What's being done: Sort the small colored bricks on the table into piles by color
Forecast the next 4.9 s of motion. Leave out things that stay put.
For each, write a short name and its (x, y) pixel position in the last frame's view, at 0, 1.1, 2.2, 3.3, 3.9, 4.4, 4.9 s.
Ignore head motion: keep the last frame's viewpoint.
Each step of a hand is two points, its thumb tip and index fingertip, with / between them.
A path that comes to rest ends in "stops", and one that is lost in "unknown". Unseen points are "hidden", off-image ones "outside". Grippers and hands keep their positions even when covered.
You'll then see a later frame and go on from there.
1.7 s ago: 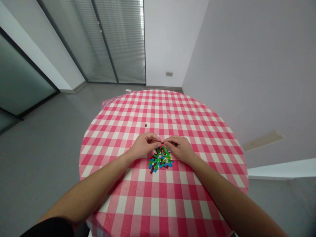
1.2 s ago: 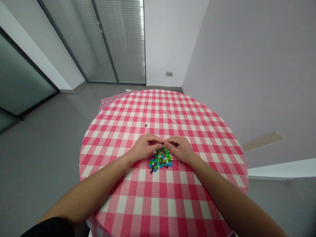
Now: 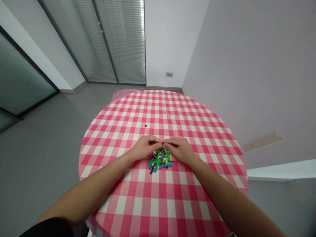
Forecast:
small brown brick: (162, 143) (163, 143) (162, 143) (141, 125) (140, 118) (148, 125) (147, 125)
left hand: (162, 145)/(163, 146) (161, 145)/(162, 147) (161, 144)/(163, 144) (140, 126)/(139, 125) (140, 120)/(140, 118) (148, 127)/(151, 125) (146, 128)/(152, 123)

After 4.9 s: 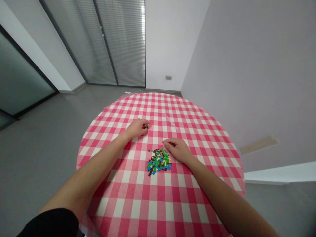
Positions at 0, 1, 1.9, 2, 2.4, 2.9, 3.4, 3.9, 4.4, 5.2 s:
small brown brick: hidden hidden hidden hidden hidden hidden hidden hidden (155, 152) (159, 145)
left hand: (145, 130)/(151, 125) (145, 129)/(150, 125) (149, 135)/(152, 135) (150, 144)/(152, 145) (154, 149)/(156, 151) (153, 151)/(157, 154) (154, 154)/(156, 158) (156, 154)/(156, 157) (154, 153)/(156, 156) (159, 145)/(155, 145)

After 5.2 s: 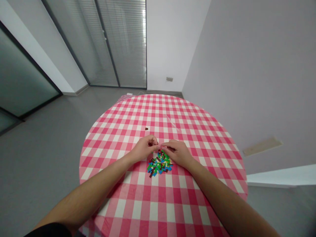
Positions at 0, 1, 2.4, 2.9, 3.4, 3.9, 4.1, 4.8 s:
small brown brick: (160, 146) (161, 145) (143, 128) stops
left hand: (160, 146)/(156, 146) (159, 146)/(159, 146) (143, 130)/(144, 131) (144, 127)/(142, 130) (144, 130)/(143, 132) (143, 130)/(144, 131) (143, 130)/(145, 131) (150, 140)/(153, 142)

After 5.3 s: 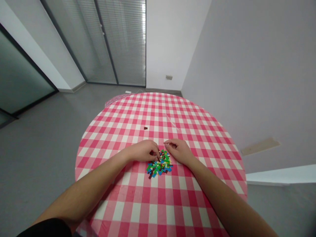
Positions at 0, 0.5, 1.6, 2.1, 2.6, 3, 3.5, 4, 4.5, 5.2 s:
long brown brick: hidden (161, 152) (163, 142) (163, 142) (163, 142) (163, 143) (163, 143) (163, 144) (163, 143) (141, 125)
left hand: (156, 160)/(161, 164) (159, 152)/(161, 155) (162, 144)/(160, 143) (163, 144)/(163, 144) (163, 145)/(164, 142) (162, 142)/(164, 143) (162, 145)/(164, 143) (163, 148)/(164, 145) (161, 148)/(166, 143) (143, 126)/(143, 123)

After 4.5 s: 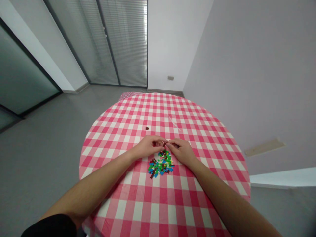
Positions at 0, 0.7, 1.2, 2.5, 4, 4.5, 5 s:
long brown brick: (164, 144) (143, 125) (145, 127) stops
small green brick: hidden hidden hidden hidden hidden (160, 154) (162, 143)
left hand: (163, 148)/(168, 143) (145, 127)/(144, 123) (146, 129)/(145, 125) (144, 129)/(144, 128) (160, 152)/(163, 153) (161, 156)/(162, 157) (162, 144)/(162, 145)

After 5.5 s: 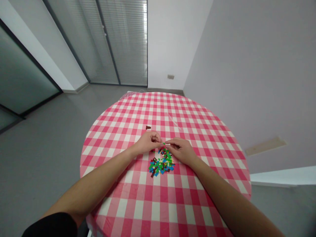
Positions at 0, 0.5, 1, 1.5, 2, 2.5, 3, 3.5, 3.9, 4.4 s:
small green brick: (163, 144) (163, 145) (164, 145) (164, 145) (166, 145) (171, 141) (167, 129) stops
left hand: (164, 145)/(159, 143) (165, 146)/(160, 145) (165, 146)/(162, 146) stops
right hand: (166, 146)/(164, 144) (166, 146)/(163, 144) (167, 145)/(164, 146) (165, 147)/(164, 145) (168, 147)/(166, 146) (173, 143)/(170, 142) (168, 130)/(166, 130) stops

